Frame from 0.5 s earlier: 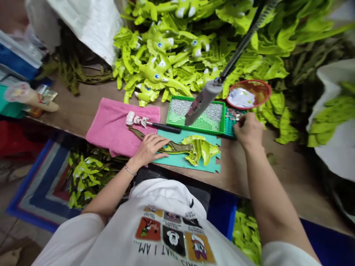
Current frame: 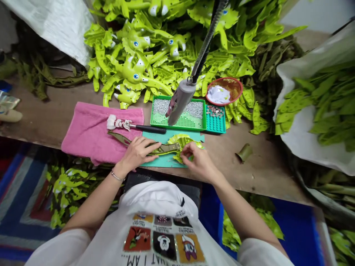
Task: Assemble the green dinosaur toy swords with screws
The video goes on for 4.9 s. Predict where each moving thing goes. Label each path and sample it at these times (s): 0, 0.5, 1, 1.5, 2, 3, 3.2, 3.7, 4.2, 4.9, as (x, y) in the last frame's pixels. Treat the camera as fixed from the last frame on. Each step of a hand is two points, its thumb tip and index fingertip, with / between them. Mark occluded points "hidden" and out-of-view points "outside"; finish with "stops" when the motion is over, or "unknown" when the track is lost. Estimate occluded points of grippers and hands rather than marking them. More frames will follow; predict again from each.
dark olive slotted blade piece: (128, 142) (128, 135) (127, 135) (127, 135) (127, 135) (139, 144) stops
left hand: (157, 154)/(160, 144) (158, 151)/(162, 141) (158, 150)/(161, 142) (159, 149)/(161, 140) (157, 150)/(160, 141) (187, 170)/(183, 164) (185, 163)/(181, 165) (181, 150)/(180, 147) (179, 149)/(178, 146) (170, 155)/(175, 153)
right hand: (182, 156)/(183, 155) (185, 152)/(184, 151) (185, 155)/(183, 150) (212, 117)/(209, 115) (214, 116)/(212, 113) (191, 144)/(197, 143) (198, 145)/(203, 146) (181, 162)/(184, 150) (181, 154)/(179, 148) (181, 154)/(180, 151)

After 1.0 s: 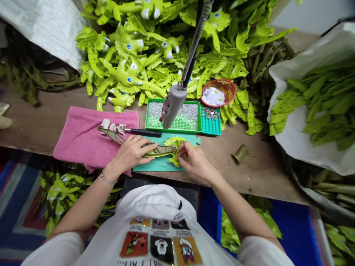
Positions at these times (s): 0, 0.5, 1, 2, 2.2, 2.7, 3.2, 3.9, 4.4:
dark olive slotted blade piece: (121, 140) (121, 141) (121, 140) (134, 148) stops
left hand: (153, 155)/(156, 146) (154, 154)/(156, 144) (152, 155)/(155, 145) (183, 174)/(178, 167) (181, 166)/(177, 168) (176, 154)/(176, 151) (174, 153)/(173, 150) (165, 159)/(171, 157) (167, 159)/(174, 157)
right hand: (180, 159)/(178, 154) (207, 119)/(204, 117) (209, 118)/(207, 115) (186, 148)/(192, 146) (193, 148)/(199, 149) (176, 166)/(179, 154) (176, 158)/(175, 152) (176, 158)/(175, 155) (175, 158)/(172, 153)

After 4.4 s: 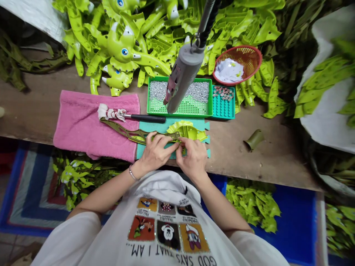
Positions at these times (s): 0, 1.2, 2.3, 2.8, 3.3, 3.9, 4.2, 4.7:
left hand: (171, 147)/(179, 145) (172, 147)/(177, 143) (170, 151)/(184, 147) (171, 153)/(180, 151) (172, 157)/(180, 153) (176, 163)/(180, 153) (175, 164)/(180, 153) (176, 166)/(182, 154)
right hand: (181, 146)/(178, 140) (181, 145)/(183, 138) (186, 156)/(184, 155) (187, 154)/(184, 151) (189, 155)/(187, 153) (186, 152)/(190, 152) stops

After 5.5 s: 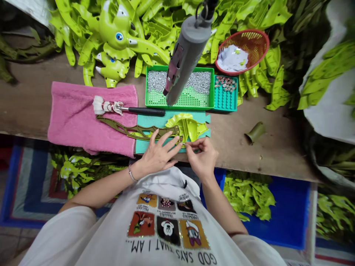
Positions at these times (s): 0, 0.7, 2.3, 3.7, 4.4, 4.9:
dark olive slotted blade piece: (131, 132) (133, 131) (165, 133) (122, 130) (124, 130) (117, 121)
green dinosaur shell half with blue eye: (116, 31) (116, 31) hidden (183, 128) (183, 128) (184, 123)
right hand: (188, 145)/(193, 146) (187, 144)/(195, 147) (186, 161)/(191, 146) (205, 130)/(200, 122) (199, 126)/(199, 124) (186, 147)/(185, 137)

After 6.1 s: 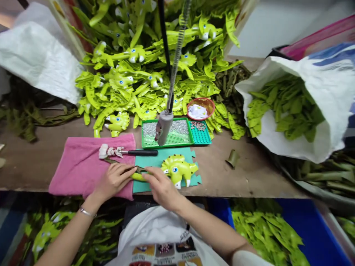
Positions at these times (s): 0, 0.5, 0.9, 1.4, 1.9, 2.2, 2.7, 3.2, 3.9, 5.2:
dark olive slotted blade piece: (123, 166) (128, 167) (130, 166) (112, 163) (112, 163) (112, 163) (115, 166) (120, 166) (118, 168) (97, 153)
green dinosaur shell half with blue eye: (177, 170) (178, 170) (178, 170) (162, 167) (162, 167) (162, 167) (164, 167) (167, 170) (166, 172) (150, 170)
dark olive slotted blade piece: hidden hidden hidden hidden hidden (298, 123) (234, 149) (219, 150) (215, 155) (194, 165)
left hand: (130, 175)/(137, 169) (163, 178)/(166, 163) (162, 176)/(166, 161) (145, 173)/(147, 156) (146, 174)/(145, 153) (163, 185)/(160, 155) (165, 181)/(165, 155) (167, 183)/(170, 162) (165, 187)/(167, 165) (159, 180)/(153, 167)
right hand: (154, 177)/(141, 177) (213, 134)/(209, 130) (237, 125)/(233, 122) (223, 102)/(222, 96) (238, 102)/(236, 100) (334, 116)/(345, 102) (217, 159)/(219, 153) (198, 157)/(188, 156) (177, 172)/(178, 166) (180, 180)/(172, 174)

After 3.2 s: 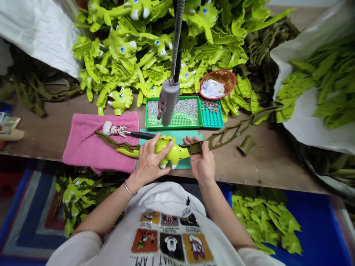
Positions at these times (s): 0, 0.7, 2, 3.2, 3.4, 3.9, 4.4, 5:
dark olive slotted blade piece: (119, 144) (117, 146) (94, 129) (112, 132) (114, 133) (112, 133) (110, 131) (108, 132)
green dinosaur shell half with blue eye: (169, 151) (167, 153) (150, 150) (148, 152) (147, 151) (147, 151) (147, 151) (143, 151)
dark olive slotted blade piece: (230, 133) (224, 139) (198, 148) (197, 152) (195, 156) (198, 154) stops
left hand: (168, 164)/(173, 144) (166, 168)/(169, 146) (159, 161)/(154, 148) (182, 185)/(186, 178) (176, 160)/(182, 147) (172, 159)/(182, 151) (172, 158)/(183, 151) (174, 161)/(178, 156)
right hand: (204, 140)/(193, 139) (178, 154)/(181, 148) (181, 162)/(172, 156) (171, 161)/(171, 155) (221, 117)/(219, 116) (265, 101)/(268, 95) (265, 112)/(267, 106) (264, 111)/(264, 111)

